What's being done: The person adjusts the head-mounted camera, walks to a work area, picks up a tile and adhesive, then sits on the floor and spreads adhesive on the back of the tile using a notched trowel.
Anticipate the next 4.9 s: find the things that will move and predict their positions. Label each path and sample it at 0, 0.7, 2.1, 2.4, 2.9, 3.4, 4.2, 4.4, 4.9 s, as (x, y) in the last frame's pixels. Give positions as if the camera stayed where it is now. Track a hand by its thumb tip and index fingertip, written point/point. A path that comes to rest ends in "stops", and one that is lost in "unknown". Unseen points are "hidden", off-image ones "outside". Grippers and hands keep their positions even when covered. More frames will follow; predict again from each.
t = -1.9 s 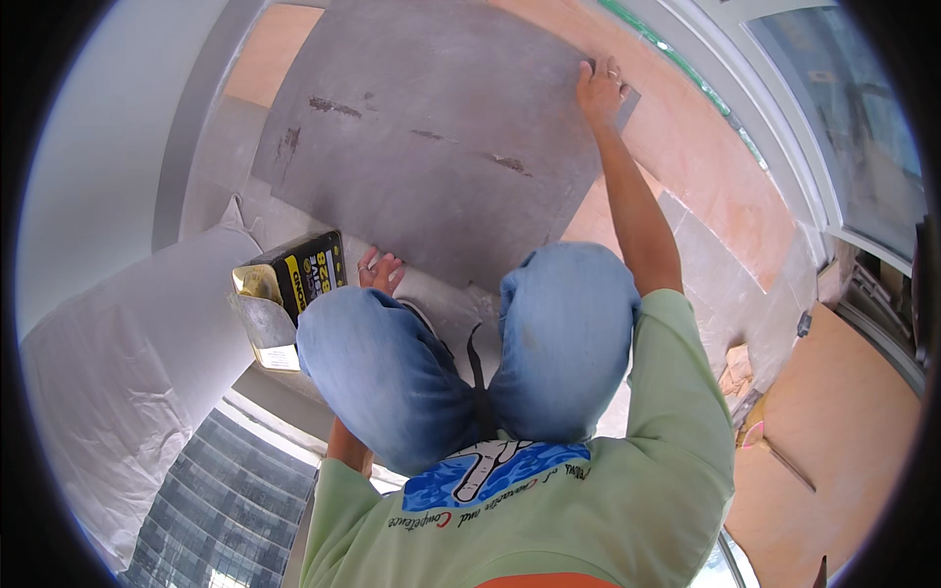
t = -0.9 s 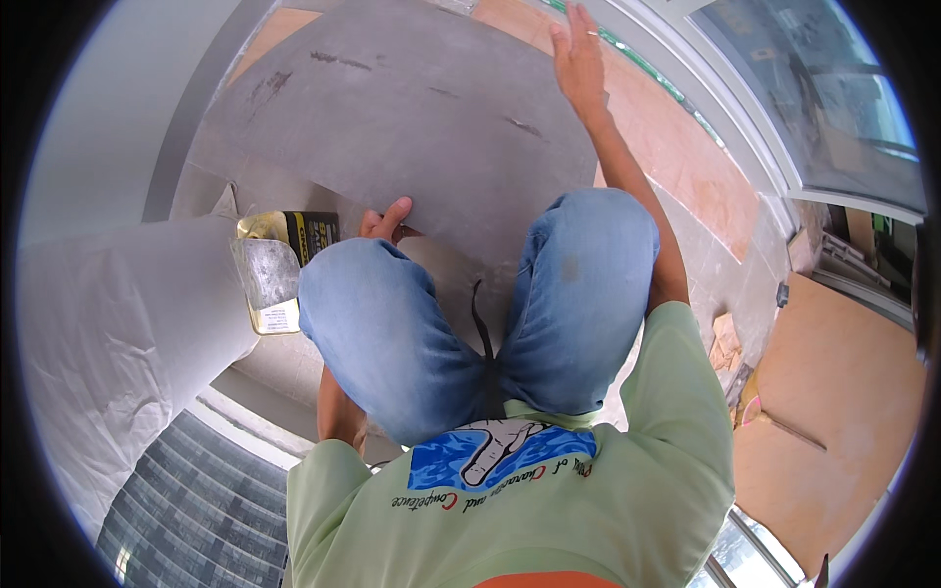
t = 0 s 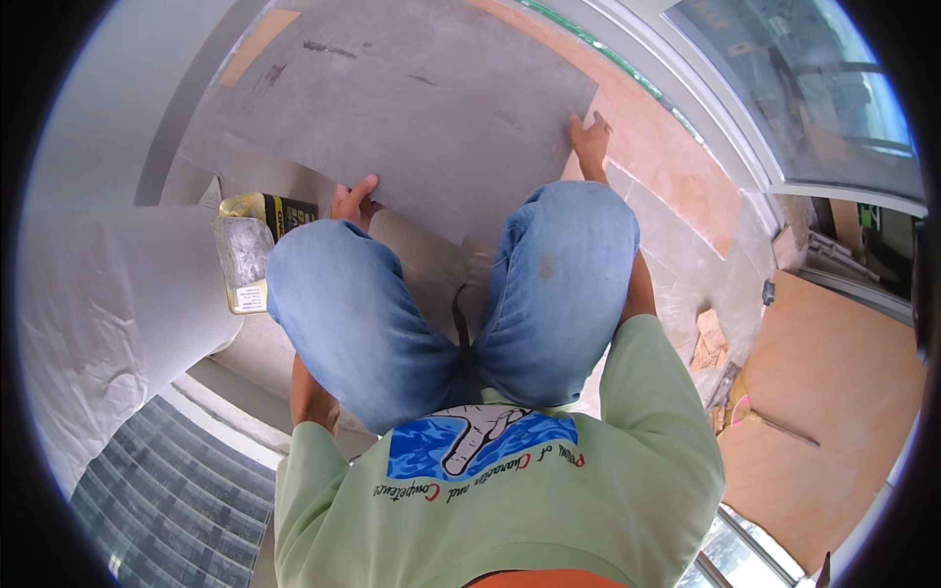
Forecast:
gray laminate tile sheet: (412, 97) (426, 114) (429, 161) stops
black and yellow adhesive can: (262, 243) (262, 243) (259, 186) (282, 152) (285, 161) (285, 165) (257, 165) (249, 164) (274, 159)
flat metal adhesive scraper: (244, 250) (244, 250) (373, 111) (400, 110) (334, 168) (308, 178) (273, 187) (270, 187) (281, 194)
left hand: (368, 181)/(366, 172) (402, 190)/(403, 188) (264, 228)/(220, 224) (267, 185)/(227, 143) (255, 180)/(233, 115) (251, 175)/(234, 98) (233, 164)/(214, 110) (229, 161)/(210, 109) (245, 162)/(240, 79)
right hand: (574, 111)/(594, 108) (582, 134)/(597, 132) (355, 125)/(349, 132) (386, 116)/(363, 103) (317, 172)/(294, 160) (293, 184)/(268, 171) (261, 192)/(238, 184) (258, 191)/(235, 186) (266, 193)/(245, 181)

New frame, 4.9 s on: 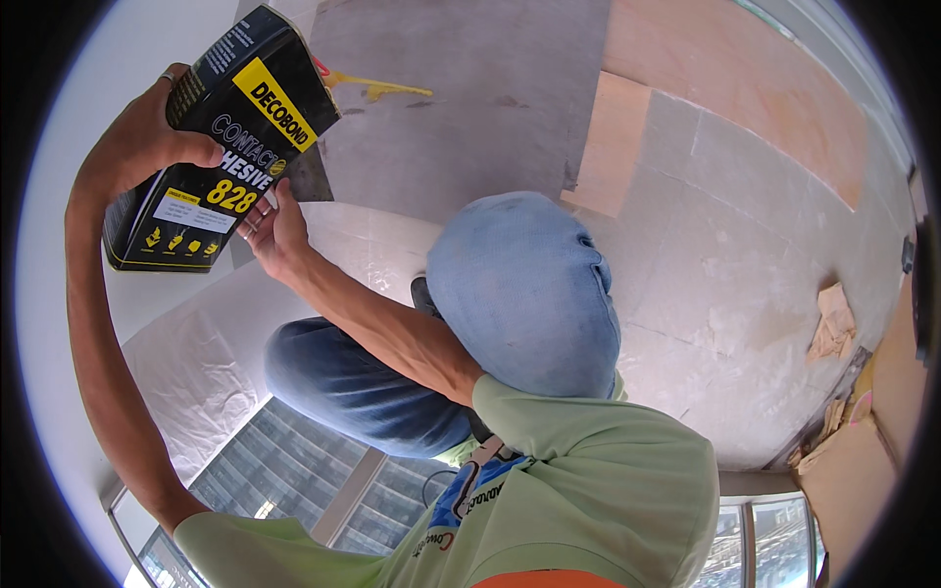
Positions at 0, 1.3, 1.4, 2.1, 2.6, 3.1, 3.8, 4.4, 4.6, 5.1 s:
black and yellow adhesive can: (223, 150) (224, 153) (223, 151) (227, 145) (234, 141) (264, 152) (264, 147) (265, 153) (271, 158) (257, 169)
flat metal adhesive scraper: (307, 176) (319, 166) (322, 166) (320, 148) (337, 133) (444, 97) (441, 34) (473, 27) (455, 34) (694, 98)
left hand: (202, 164)/(191, 83) (203, 159)/(195, 94) (202, 160)/(196, 94) (211, 137)/(205, 69) (216, 134)/(211, 78) (256, 159)/(223, 121) (267, 156)/(238, 138) (270, 169)/(236, 170) (277, 169)/(247, 177) (281, 177)/(255, 201)
right hand: (284, 180)/(260, 173) (290, 171)/(264, 170) (291, 169)/(266, 170) (290, 154)/(264, 153) (304, 133)/(280, 146) (452, 126)/(464, 120) (465, 35)/(453, 20) (493, 36)/(501, 33) (485, 30)/(485, 25) (708, 103)/(702, 100)

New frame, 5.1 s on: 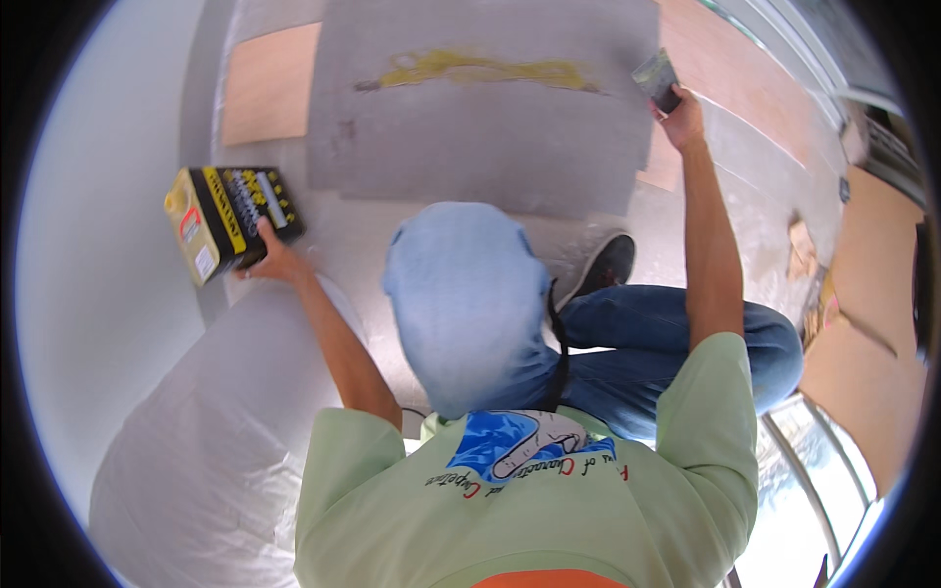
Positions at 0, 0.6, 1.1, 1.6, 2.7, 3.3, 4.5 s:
gray laminate tile sheet: (482, 85) (493, 76) (505, 68) (499, 71) (486, 77) (473, 75) (468, 79)
flat metal adhesive scraper: (657, 79) (650, 102) (578, 31) (453, 49) (390, 30) (372, 35) (352, 59)
left hand: (260, 220)/(235, 252) (346, 187)/(344, 189) (412, 165)/(408, 166) (419, 164)/(418, 171) (368, 137)/(349, 137) (359, 119)/(354, 119) (368, 152)/(369, 142)
right hand: (672, 84)/(665, 80) (670, 104)/(665, 103) (583, 28)/(589, 18) (447, 70)/(435, 62) (395, 23)/(386, 20) (382, 24)/(375, 18) (354, 57)/(354, 51)

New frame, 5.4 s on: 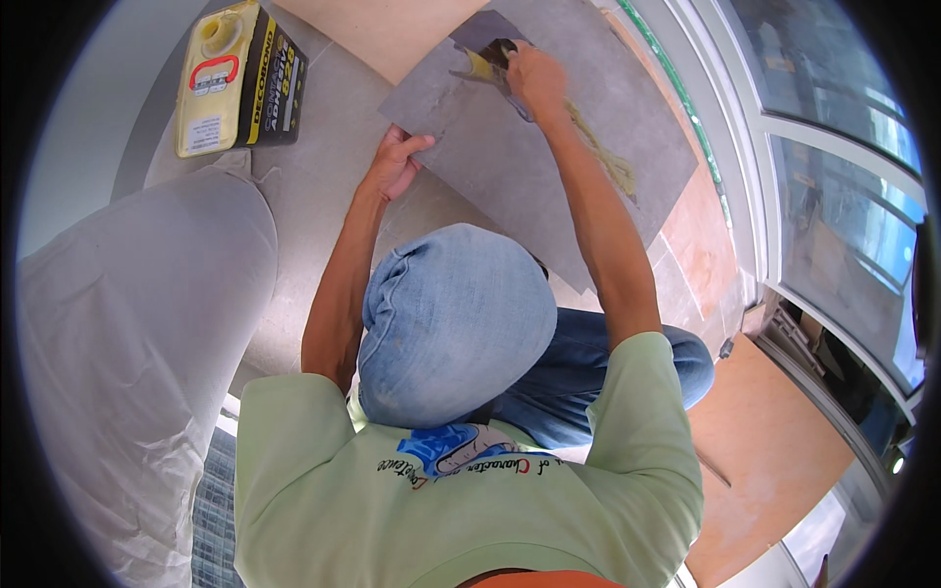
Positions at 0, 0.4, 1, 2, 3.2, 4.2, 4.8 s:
flat metal adhesive scraper: (498, 54) (434, 55) (475, 64) (479, 66) (452, 68) (439, 71) (471, 63)
left hand: (431, 135)/(427, 111) (430, 141)/(427, 119) (441, 157)/(435, 122) (447, 158)/(436, 123) (455, 157)/(445, 119) (462, 158)/(459, 133) (459, 154)/(456, 132)
right hand: (510, 54)/(514, 48) (454, 56)/(451, 47) (482, 72)/(486, 60) (495, 71)/(488, 55) (461, 69)/(469, 58) (454, 80)/(448, 62) (488, 63)/(475, 42)

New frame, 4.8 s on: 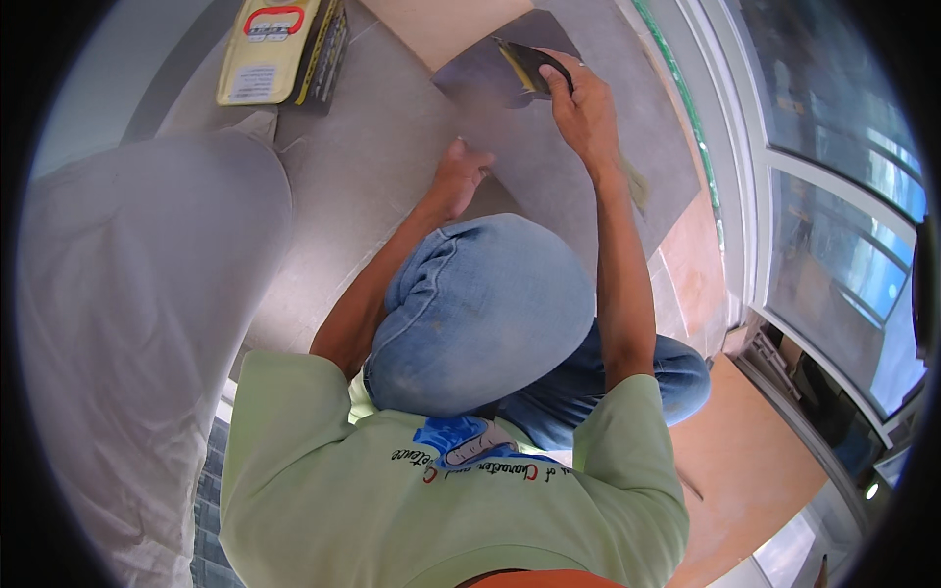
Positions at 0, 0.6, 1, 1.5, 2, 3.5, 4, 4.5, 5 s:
flat metal adhesive scraper: (526, 66) (497, 85) (445, 85) (440, 83) (478, 70) (468, 96) (486, 102) (539, 74) (534, 70)
left hand: (491, 152)/(488, 130) (490, 154)/(486, 134) (491, 152)/(490, 128) (492, 153)/(491, 129) (500, 154)/(498, 126) (506, 163)/(500, 135) (503, 158)/(498, 136) (481, 167)/(478, 154) (504, 187)/(489, 172)
right hand: (544, 69)/(533, 46) (511, 91)/(510, 76) (462, 90)/(450, 76) (474, 84)/(456, 71) (507, 70)/(490, 57) (500, 116)/(485, 101) (525, 116)/(511, 94) (568, 71)/(558, 59) (548, 73)/(541, 62)

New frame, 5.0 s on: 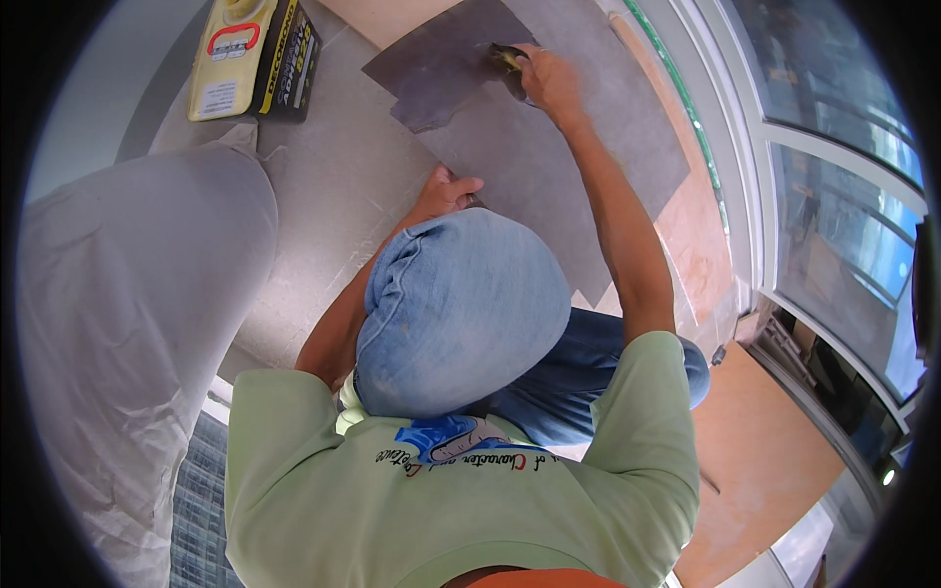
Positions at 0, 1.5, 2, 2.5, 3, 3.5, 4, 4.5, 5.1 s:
flat metal adhesive scraper: (507, 57) (571, 55) (490, 84) (441, 163) (544, 90) (532, 89) (428, 173) (608, 88) (531, 108)
left hand: (482, 177)/(469, 165) (477, 186)/(473, 161) (492, 191)/(484, 159) (486, 196)/(484, 168) (475, 196)/(473, 179) (491, 216)/(482, 189) (494, 219)/(492, 182) (477, 208)/(483, 188) (498, 232)/(492, 200)
right hand: (521, 59)/(515, 49) (579, 59)/(577, 49) (506, 95)/(495, 78) (474, 171)/(451, 149) (566, 89)/(557, 75) (547, 91)/(540, 78) (458, 194)/(439, 175) (617, 99)/(613, 84) (545, 115)/(541, 100)

